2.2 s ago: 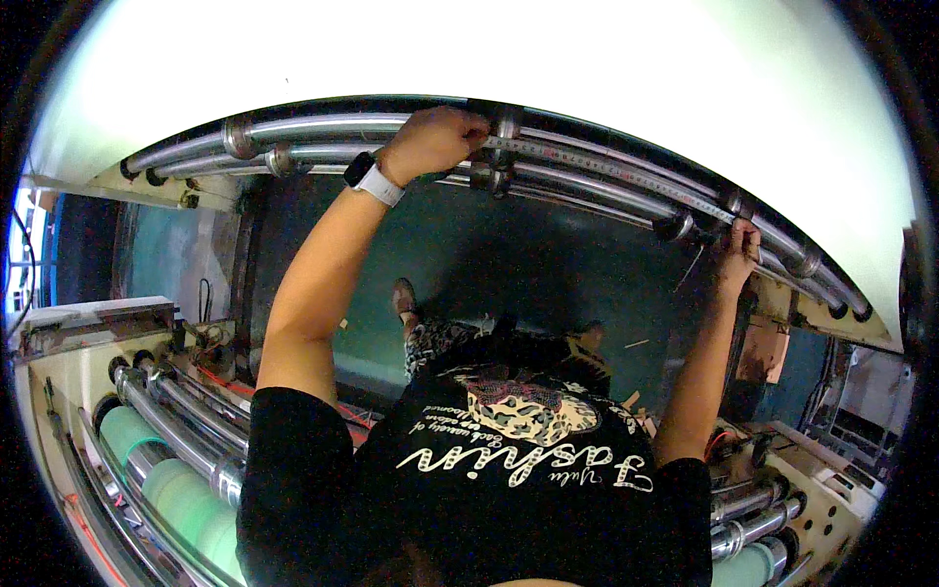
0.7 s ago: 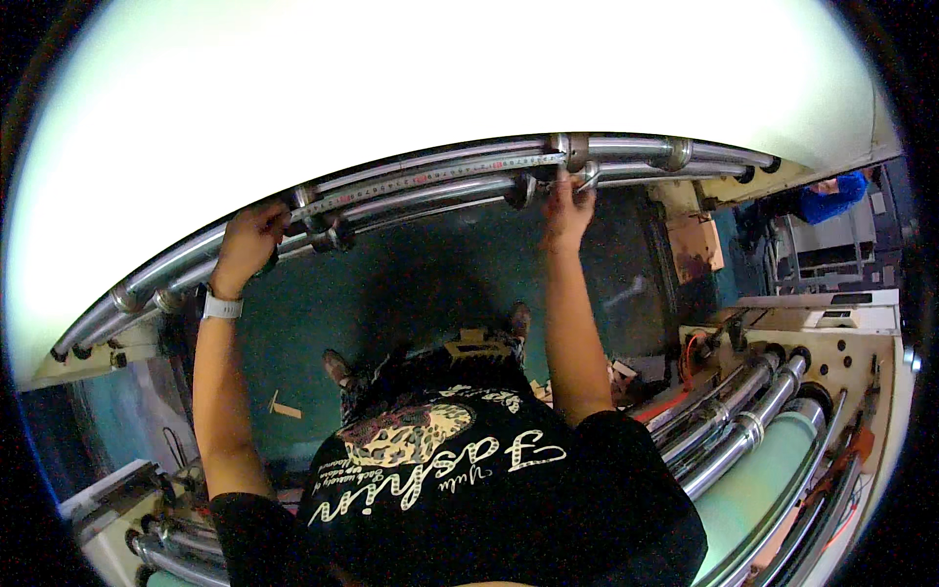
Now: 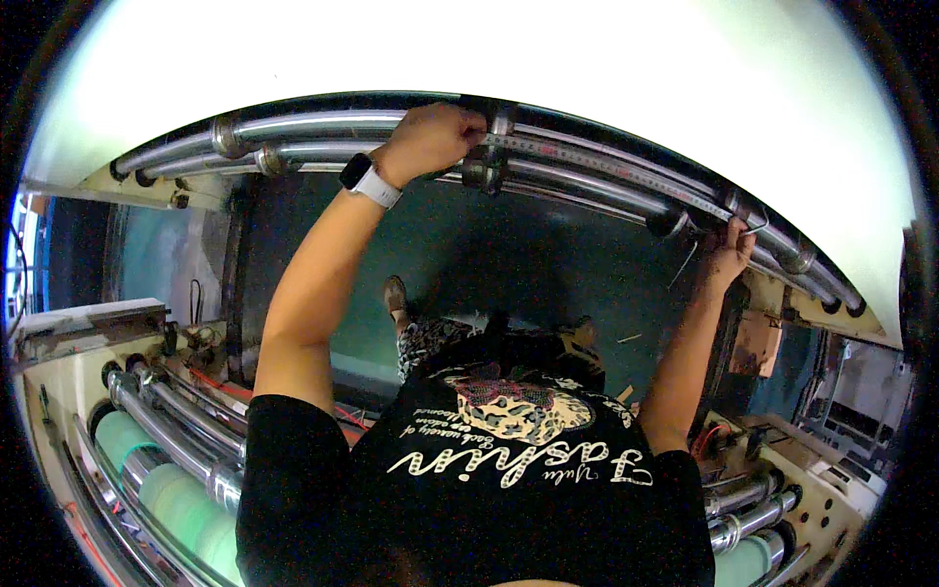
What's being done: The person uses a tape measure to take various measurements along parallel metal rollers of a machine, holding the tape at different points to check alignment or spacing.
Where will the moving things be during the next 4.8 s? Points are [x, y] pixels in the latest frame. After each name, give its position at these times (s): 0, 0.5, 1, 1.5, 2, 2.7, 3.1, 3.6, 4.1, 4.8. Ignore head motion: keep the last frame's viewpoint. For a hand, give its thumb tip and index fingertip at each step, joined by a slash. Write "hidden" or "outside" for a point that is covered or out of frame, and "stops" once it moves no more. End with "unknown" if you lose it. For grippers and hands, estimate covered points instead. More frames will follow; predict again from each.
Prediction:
silver hex key: [757, 226] [760, 229] [678, 240] [674, 239] [675, 236] [746, 210] [758, 219] stops
left hand: [480, 136]/[480, 129] [478, 138]/[480, 130] [457, 137]/[456, 130] [463, 136]/[456, 135] [461, 133]/[459, 131] [466, 134]/[465, 132] [480, 134]/[480, 128] [481, 133]/[484, 133] [478, 133]/[482, 133] [488, 135]/[486, 130]
right hand: [733, 219]/[731, 223] [736, 219]/[733, 223] [706, 226]/[687, 225] [709, 223]/[689, 220] [710, 222]/[688, 219] [722, 214]/[719, 221] [735, 219]/[731, 228] stops

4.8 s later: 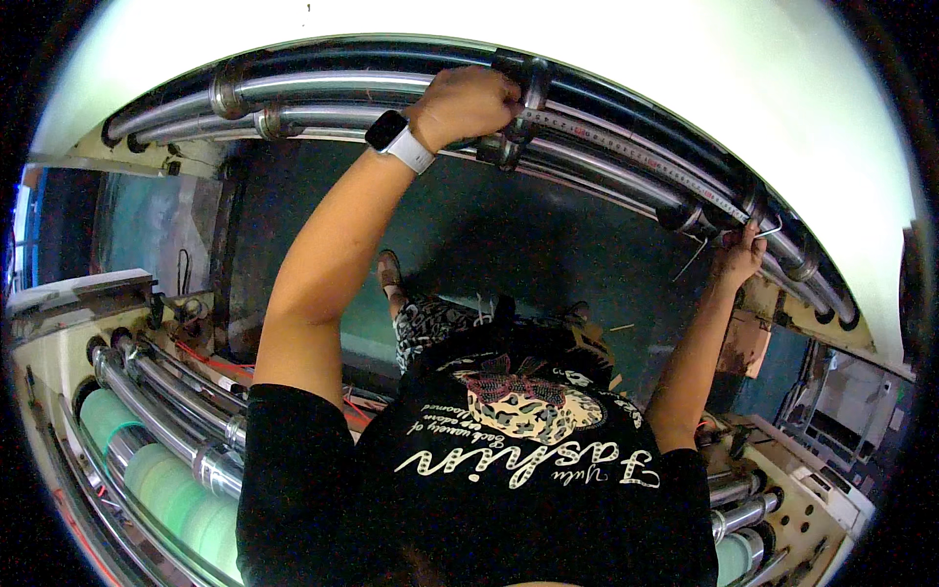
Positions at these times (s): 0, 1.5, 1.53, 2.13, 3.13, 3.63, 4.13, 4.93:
silver hex key: [772, 230] [772, 234] [772, 234] [764, 235] [691, 224] [691, 224] [689, 225] [759, 226]
left hand: [514, 109]/[510, 104] [513, 109]/[512, 103] [513, 109]/[512, 103] [505, 111]/[503, 98] [489, 112]/[482, 100] [493, 110]/[484, 99] stops
right hand: [754, 219]/[748, 231] [751, 225]/[746, 224] [751, 225]/[746, 224] [746, 228]/[740, 226] [725, 224]/[707, 220] [727, 225]/[706, 221] [727, 225]/[707, 220] [739, 223]/[735, 230]

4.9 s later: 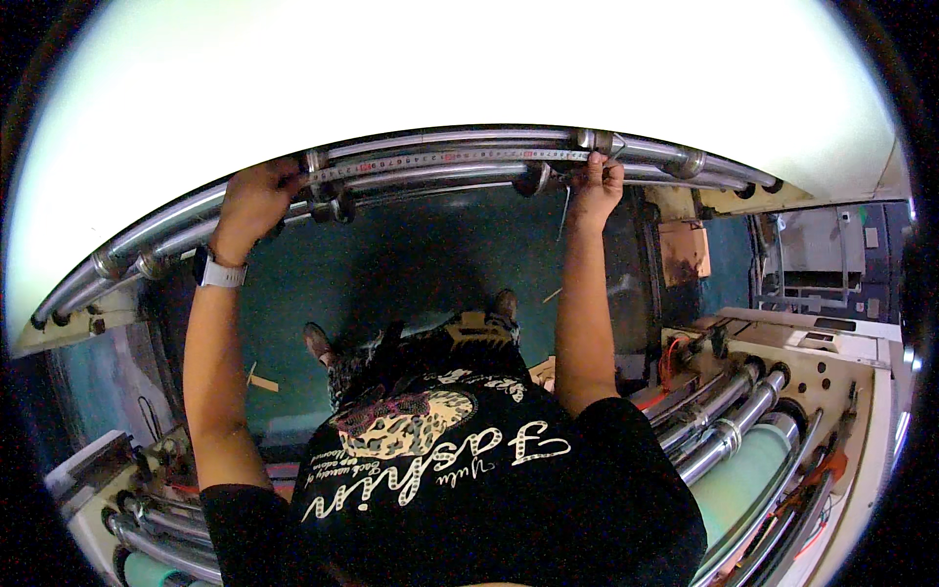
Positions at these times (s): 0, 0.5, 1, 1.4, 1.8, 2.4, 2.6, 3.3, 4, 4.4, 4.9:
left hand: [301, 178]/[295, 171] [311, 174]/[307, 166] [310, 172]/[310, 165] [303, 173]/[312, 163] [311, 171]/[312, 165] [303, 173]/[311, 167] [310, 171]/[311, 166] [304, 176]/[300, 172] [310, 177]/[309, 169] stops

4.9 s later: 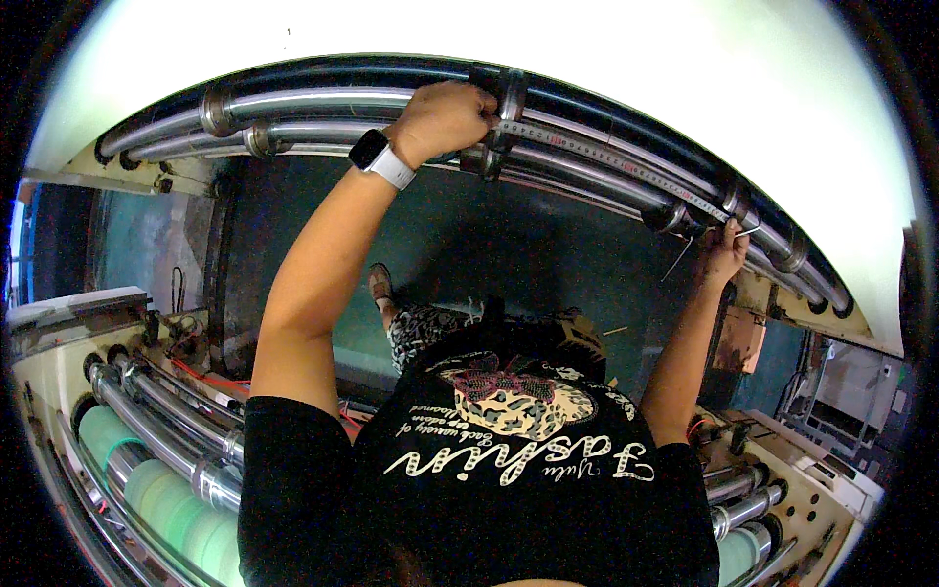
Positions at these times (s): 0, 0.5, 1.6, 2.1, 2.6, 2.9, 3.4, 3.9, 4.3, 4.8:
silver hex key: [750, 230] [750, 231] [749, 233] [749, 233] [745, 219] [734, 233] [743, 213] [715, 244] [714, 225] [716, 224]
left hand: [490, 119]/[490, 115] [491, 120]/[488, 114] [490, 120]/[488, 113] [491, 119]/[490, 114] [482, 122]/[476, 113] [478, 119]/[471, 113] [478, 121]/[470, 115] [478, 121]/[472, 115] [472, 126]/[467, 120] [465, 134]/[459, 132]
right hand: [732, 220]/[728, 226] [733, 221]/[729, 227] [732, 220]/[728, 226] [733, 219]/[728, 226] [737, 228]/[730, 227] [737, 241]/[731, 240] [747, 226]/[743, 219] [727, 236]/[716, 239] [688, 212]/[670, 212] [697, 207]/[678, 204]

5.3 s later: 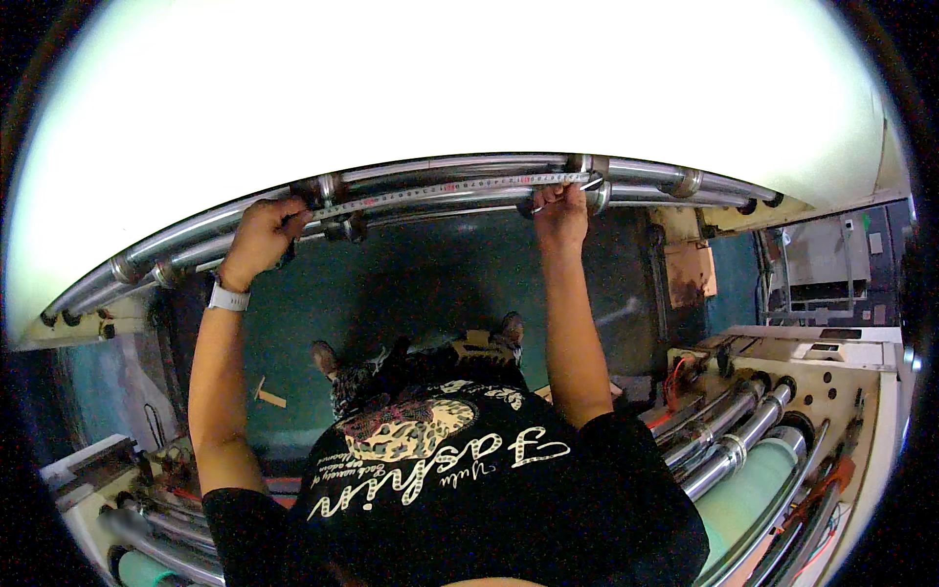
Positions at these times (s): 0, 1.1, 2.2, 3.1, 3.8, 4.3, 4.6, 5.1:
green-cased tape measure: [445, 188] [449, 184] [455, 173] [456, 171] [453, 173] [463, 172] [450, 234] [499, 263]
silver hex key: [587, 186] [615, 177] [628, 176] [628, 175] [626, 174] [650, 193] [663, 203] [640, 205]
left hand: [306, 216]/[301, 217] [318, 206]/[312, 199] [326, 193]/[324, 189] [328, 193]/[327, 183] [327, 193]/[324, 184] [323, 199]/[322, 188] [303, 261]/[300, 259] [369, 284]/[360, 287]
right hand: [579, 183]/[568, 188] [599, 173]/[599, 182] [604, 167]/[601, 174] [606, 168]/[603, 169] [605, 168]/[601, 175] [609, 171]/[605, 172] [660, 204]/[649, 203] [649, 204]/[644, 199]

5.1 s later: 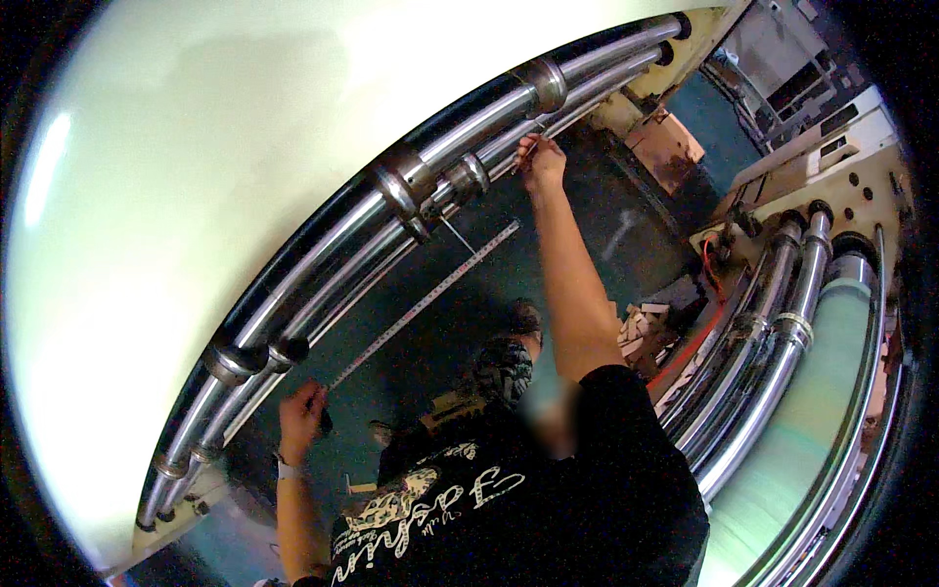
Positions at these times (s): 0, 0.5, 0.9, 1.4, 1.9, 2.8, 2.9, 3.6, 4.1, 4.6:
green-cased tape measure: [423, 302] [399, 300] [394, 295] [399, 293] [386, 313] [445, 275] [443, 270] [520, 156] [523, 120] [488, 126]
silver hex key: [531, 144] [537, 130] [537, 128] [530, 135] [523, 141] hidden hidden [592, 114] [607, 100] hidden
left hand: [321, 393]/[319, 398] [313, 394]/[313, 405] [311, 390]/[312, 401] [317, 391]/[316, 398] [313, 411]/[313, 414] [366, 391]/[364, 397] [366, 388]/[364, 394] [437, 246]/[429, 257] [453, 189]/[444, 196] [381, 210]/[379, 209]
right hand: [540, 135]/[530, 135] [539, 137]/[531, 134] [539, 132]/[530, 131] [523, 135]/[528, 140] [531, 129]/[527, 129] [550, 92]/[537, 111] [549, 91]/[539, 109] [607, 66]/[596, 73] [607, 62]/[604, 62] [607, 67]/[605, 59]

